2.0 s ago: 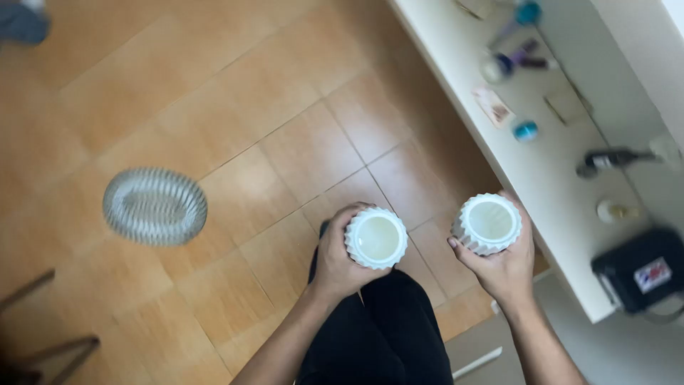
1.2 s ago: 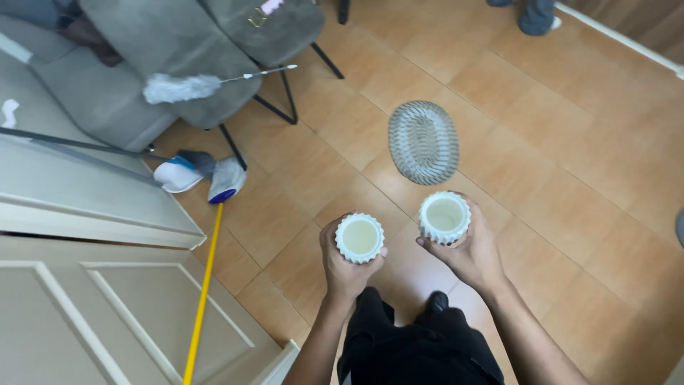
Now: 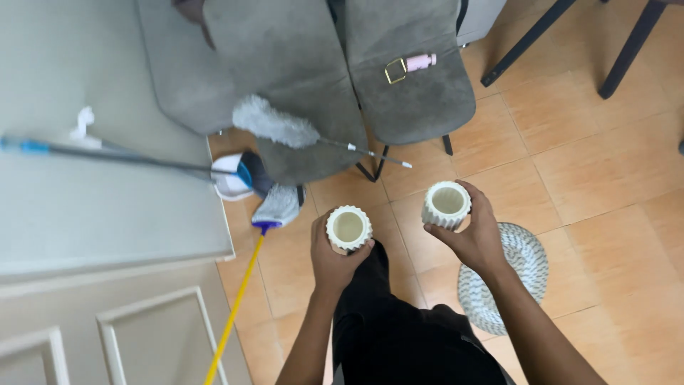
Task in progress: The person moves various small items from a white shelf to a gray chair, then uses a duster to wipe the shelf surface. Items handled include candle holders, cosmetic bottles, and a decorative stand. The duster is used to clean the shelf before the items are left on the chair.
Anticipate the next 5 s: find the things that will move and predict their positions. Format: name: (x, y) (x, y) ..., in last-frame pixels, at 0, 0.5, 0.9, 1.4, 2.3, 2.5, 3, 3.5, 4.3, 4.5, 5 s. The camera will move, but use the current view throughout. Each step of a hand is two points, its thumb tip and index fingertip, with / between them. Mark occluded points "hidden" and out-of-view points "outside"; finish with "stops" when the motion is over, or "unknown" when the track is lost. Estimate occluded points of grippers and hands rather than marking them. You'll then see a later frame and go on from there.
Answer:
white ribbed ceramic cup: (348, 228) (381, 86) (386, 79) (383, 65) stops
white ribbed ceramic cup: (446, 205) (442, 93) (416, 85) (412, 75) stops
left hand: (371, 240)/(342, 211) (390, 103)/(376, 78) (395, 86)/(376, 78) (387, 69)/(364, 62) (437, 310)/(499, 293) outside outside outside outside outside outside
right hand: (429, 229)/(460, 184) (425, 104)/(456, 88) (408, 83)/(430, 86) (413, 74)/(432, 84) outside outside outside outside outside outside outside

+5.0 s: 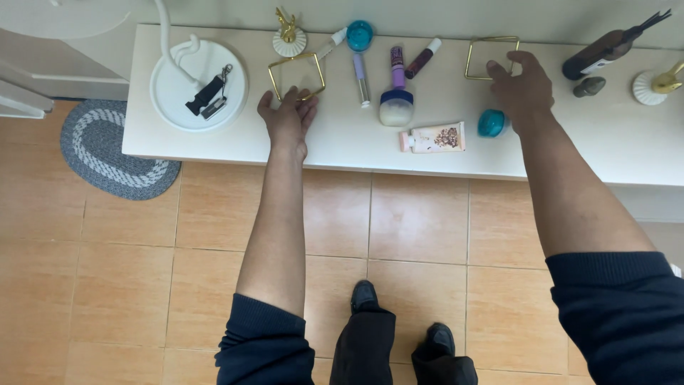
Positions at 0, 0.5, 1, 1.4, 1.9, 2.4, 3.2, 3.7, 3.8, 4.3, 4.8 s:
small gold wire stand: (296, 77) (350, 128) (440, 342) outside outside outside outside outside outside outside outside
gold wire stand: (492, 58) (473, 60) (537, 327) outside outside outside outside outside outside outside outside
left hand: (292, 89)/(273, 93) (336, 148)/(336, 131) (409, 321)/(405, 307) outside outside outside outside outside outside outside outside
right hand: (491, 68)/(507, 60) (494, 84)/(516, 54) (514, 274)/(478, 264) outside outside outside outside outside outside outside outside

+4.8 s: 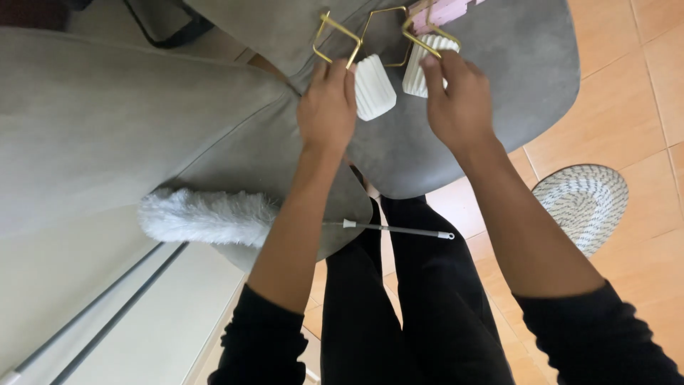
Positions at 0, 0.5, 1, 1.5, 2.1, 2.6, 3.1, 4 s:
small gold wire stand: (337, 41) (356, 42) (370, 36) (370, 36) (370, 36) (370, 36) hidden hidden
gold wire stand: (432, 29) (403, 19) (403, 19) (403, 19) (403, 19) hidden hidden hidden
left hand: (351, 68)/(347, 68) (353, 61)/(345, 45) (378, 64)/(340, 59) (373, 96)/(328, 81) outside/(426, 337) outside outside outside
right hand: (429, 61)/(427, 68) (407, 91)/(437, 25) (406, 95)/(427, 31) (434, 121)/(475, 30) outside/(580, 379) outside outside outside

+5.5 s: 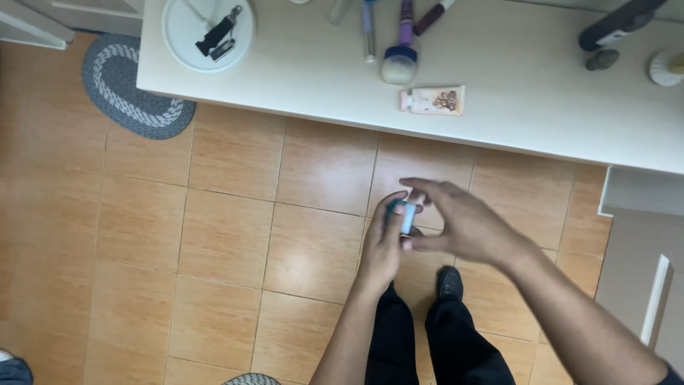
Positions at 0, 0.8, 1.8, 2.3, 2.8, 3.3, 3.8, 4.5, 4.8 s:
small teal and white jar: (402, 217) (303, 178) (367, 180) (380, 168) (385, 160) (406, 282) outside outside outside
small teal and white jar: hidden outside (389, 183) (390, 165) (393, 157) (425, 271) outside outside outside
pink hand cream tube: (432, 101) (432, 101) (432, 101) (432, 101) (432, 109) (439, 250) (350, 381) outside outside
left hand: (399, 206)/(406, 195) (308, 175)/(310, 159) (380, 183)/(362, 168) (388, 173)/(372, 156) (380, 163)/(375, 145) (420, 288)/(400, 259) outside outside outside
right hand: (404, 248)/(399, 181) (357, 0)/outside (388, 203)/(393, 172) (425, 142)/(432, 109) (434, 131)/(436, 113) (422, 270)/(423, 252) outside outside outside

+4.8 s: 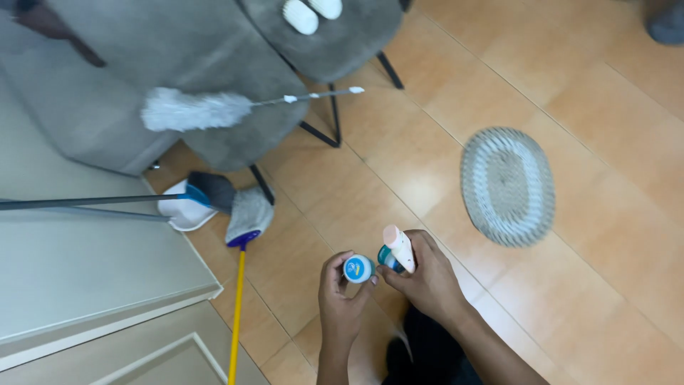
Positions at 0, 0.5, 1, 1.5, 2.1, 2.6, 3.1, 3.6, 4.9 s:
small teal and white jar: (358, 268) (28, 337) (23, 241) (54, 207) (53, 203) (56, 204) (56, 204) hidden hidden
small teal and white jar: (390, 258) (66, 315) (38, 221) (59, 191) (54, 191) (54, 191) (54, 191) hidden hidden
pink hand cream tube: (400, 248) (97, 296) (57, 209) (73, 181) (70, 187) (73, 186) (73, 186) (73, 186) hidden
left hand: (375, 278)/(353, 253) (41, 342)/(17, 326) (32, 243)/(18, 233) (64, 211)/(50, 197) (67, 204)/(41, 187) (58, 198)/(29, 188) (56, 226)/(24, 191) outside/(64, 375) unknown
right hand: (381, 272)/(397, 241) (41, 336)/(62, 296) (22, 229)/(41, 209) (50, 192)/(69, 185) (64, 187)/(73, 177) (63, 188)/(52, 172) (58, 222)/(71, 200) outside unknown

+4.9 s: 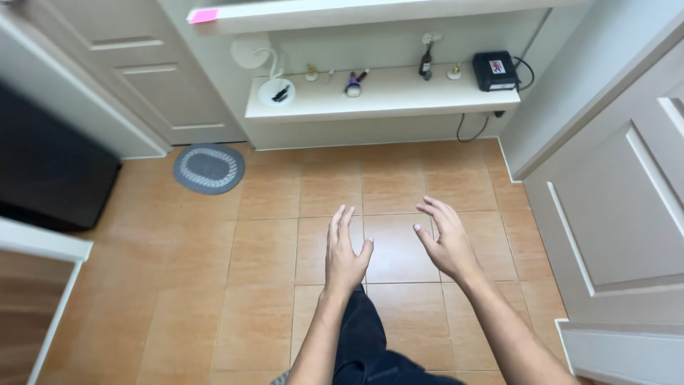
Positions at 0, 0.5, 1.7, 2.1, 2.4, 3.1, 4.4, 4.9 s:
dark red lip tint with white cap: (362, 76) (362, 76) (362, 76) (358, 77) (372, 93) (354, 109) (344, 108) (341, 105)
petroleum jelly jar with navy lid: (353, 90) (353, 90) (353, 90) (353, 90) (353, 90) (359, 93) (352, 113) (349, 112)
purple lip balm tube: (353, 78) (353, 78) (353, 78) (353, 78) (353, 78) (353, 78) (361, 88) (352, 102)
slim lavender cosmetic tube: hidden hidden (345, 80) (345, 80) (345, 80) (345, 80) (354, 80) (349, 98)
left hand: (370, 241)/(352, 210) (409, 115)/(399, 92) (357, 100)/(344, 92) (362, 92)/(346, 83) (365, 93)/(355, 91) (355, 105)/(350, 102) (352, 104)/(347, 105) (348, 105)/(344, 104)
right hand: (417, 229)/(420, 209) (451, 114)/(455, 99) (365, 94)/(360, 83) (363, 81)/(357, 73) (369, 95)/(365, 90) (360, 97)/(357, 82) (359, 88)/(355, 85) (354, 103)/(344, 94)

